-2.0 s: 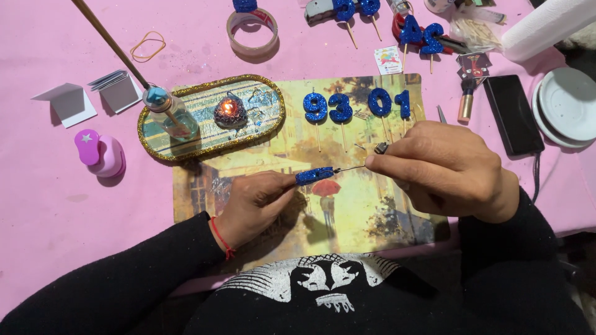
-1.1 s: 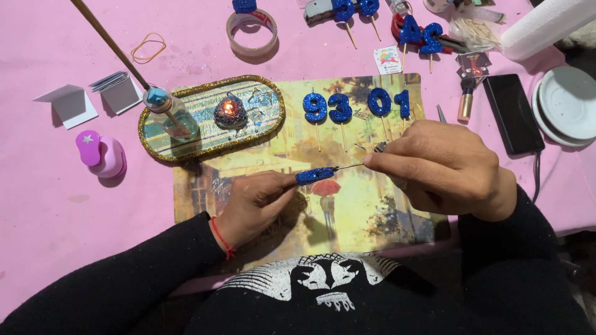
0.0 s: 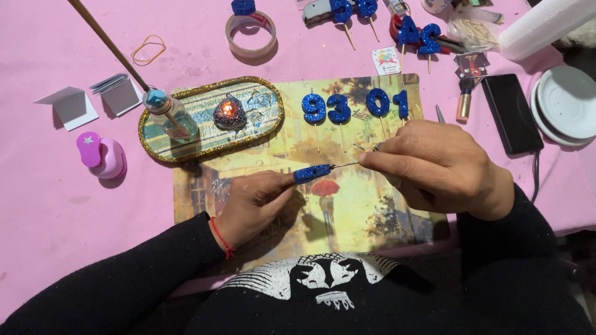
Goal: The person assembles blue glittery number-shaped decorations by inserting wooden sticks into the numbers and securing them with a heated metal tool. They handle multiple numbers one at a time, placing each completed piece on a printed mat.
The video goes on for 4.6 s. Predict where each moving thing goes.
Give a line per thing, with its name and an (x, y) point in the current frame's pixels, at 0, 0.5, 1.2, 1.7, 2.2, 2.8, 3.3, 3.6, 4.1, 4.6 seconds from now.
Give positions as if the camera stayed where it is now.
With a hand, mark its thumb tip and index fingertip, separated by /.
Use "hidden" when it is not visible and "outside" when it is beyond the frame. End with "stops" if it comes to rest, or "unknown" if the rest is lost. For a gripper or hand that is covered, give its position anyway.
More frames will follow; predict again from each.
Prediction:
right hand: (386, 166)/(364, 155) (382, 169)/(364, 156) (381, 167)/(363, 157) (380, 169)/(365, 156) (380, 168)/(367, 154) (379, 170)/(366, 156) (381, 181)/(367, 167) (380, 175)/(360, 163) (381, 178)/(366, 164) (380, 175)/(370, 161)

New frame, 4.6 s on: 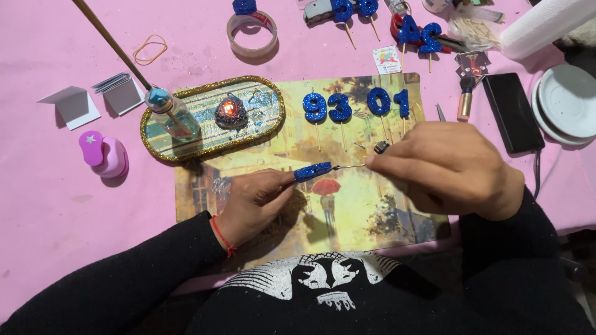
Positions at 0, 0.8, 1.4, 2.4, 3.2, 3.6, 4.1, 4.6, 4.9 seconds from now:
blue glitter number 7 candle: (313, 171) (324, 192) (326, 192) (323, 186) (321, 184) (321, 183) (316, 176) stops
open metal safety pin: (361, 166) (290, 139) stops
short piece of candle wick: hidden hidden hidden hidden hidden hidden (334, 159) (329, 176) (325, 175)
left hand: (293, 187)/(298, 177) (300, 201)/(307, 194) (300, 204)/(309, 195) (299, 199)/(306, 190) (297, 197)/(306, 187) (297, 196)/(306, 186) (295, 192)/(304, 181) stops
right hand: (380, 173)/(370, 159) (298, 151)/(294, 153) (294, 141)/(290, 141) (367, 135)/(370, 128) (359, 141)/(369, 129) (361, 141)/(368, 130) (357, 157)/(338, 151) (353, 179)/(335, 166) (341, 187)/(332, 170)

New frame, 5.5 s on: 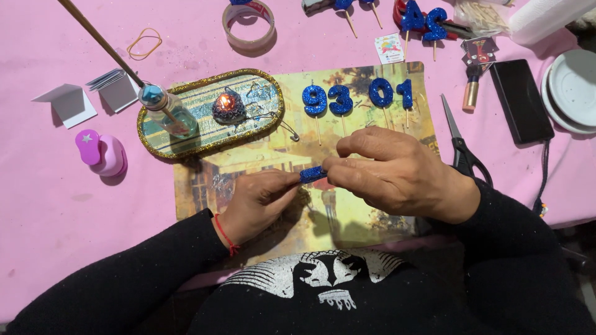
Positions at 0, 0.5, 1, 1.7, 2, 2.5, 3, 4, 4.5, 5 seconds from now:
blue glitter number 7 candle: (314, 173) (313, 174) (313, 173) (313, 172) (309, 160) (299, 144) (326, 120) (408, 61) (417, 87) (406, 93)
blue glitter number 0 candle: (380, 92) (380, 92) (380, 92) (380, 92) (380, 92) (380, 92) (380, 92) (375, 94) (367, 96) (367, 96)
blue glitter number 1 candle: (406, 93) (406, 93) (406, 93) (406, 93) (406, 93) (406, 93) (406, 93) (392, 93) (386, 89) (386, 89)
short piece of candle wick: hidden hidden hidden hidden (312, 147) (299, 125) (339, 94) (410, 40) hidden hidden
left hand: (297, 185)/(304, 179) (296, 186)/(305, 178) (295, 186)/(304, 178) (296, 187)/(305, 178) (297, 184)/(301, 173) (297, 180)/(301, 167) (302, 181)/(305, 167) (310, 194)/(313, 184) stops
right hand: (336, 178)/(325, 163) (331, 175)/(327, 167) (339, 160)/(323, 155) (336, 160)/(324, 160) (366, 142)/(351, 119) (303, 171)/(301, 165) (318, 158)/(323, 155) (399, 92)/(399, 94) (421, 119)/(420, 112) (419, 115)/(419, 114)

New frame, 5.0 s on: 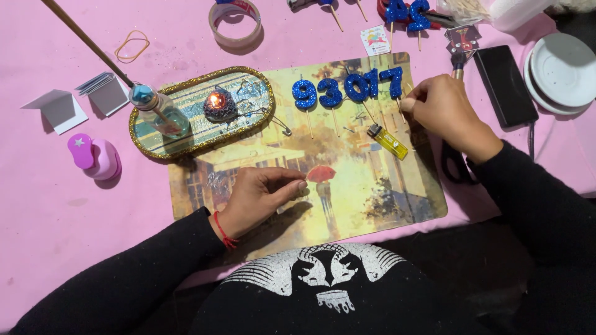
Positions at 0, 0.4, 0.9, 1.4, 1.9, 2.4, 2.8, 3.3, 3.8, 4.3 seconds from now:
blue glitter number 5 candle: (326, 2) (326, 2) (326, 2) (326, 2) (326, 2) (326, 2) outside (312, 43) (291, 119) (283, 131)
left hand: (304, 182)/(307, 174) (303, 181)/(306, 173) (304, 180)/(306, 173) (304, 180)/(306, 172) (304, 180)/(306, 172) (303, 185)/(303, 184) (305, 191)/(304, 188) (306, 190)/(305, 188) (292, 163)/(294, 150) (292, 165)/(291, 158)
right hand: (407, 103)/(407, 102) (357, 116)/(350, 109) (354, 105)/(347, 95) (355, 122)/(354, 120) (364, 132)/(356, 118) (348, 89)/(346, 77) (329, 23)/(344, 30) (343, 19)/(348, 21) (302, 167)/(301, 160) (294, 173)/(294, 173)

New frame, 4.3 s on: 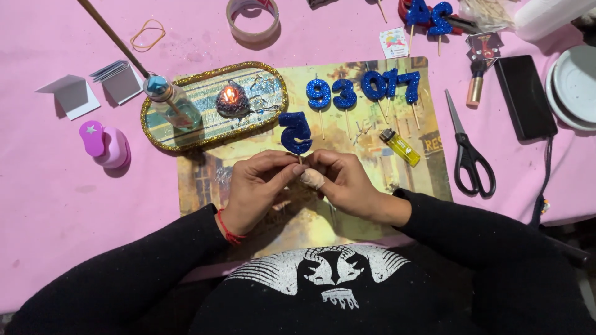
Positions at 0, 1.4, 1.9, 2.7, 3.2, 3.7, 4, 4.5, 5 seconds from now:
blue glitter number 5 candle: (295, 133) (285, 139) (289, 140) (295, 154) stops
open metal safety pin: hidden hidden hidden (280, 105) (275, 109) (269, 101) stops
left hand: (301, 166)/(300, 160) (290, 162)/(294, 158) (288, 173)/(291, 165) (290, 173)/(293, 167) stops
right hand: (302, 175)/(302, 174) (317, 159)/(312, 157) (287, 130)/(294, 123) (287, 103)/(282, 102) (283, 111)/(284, 107) (277, 112)/(277, 107) stops

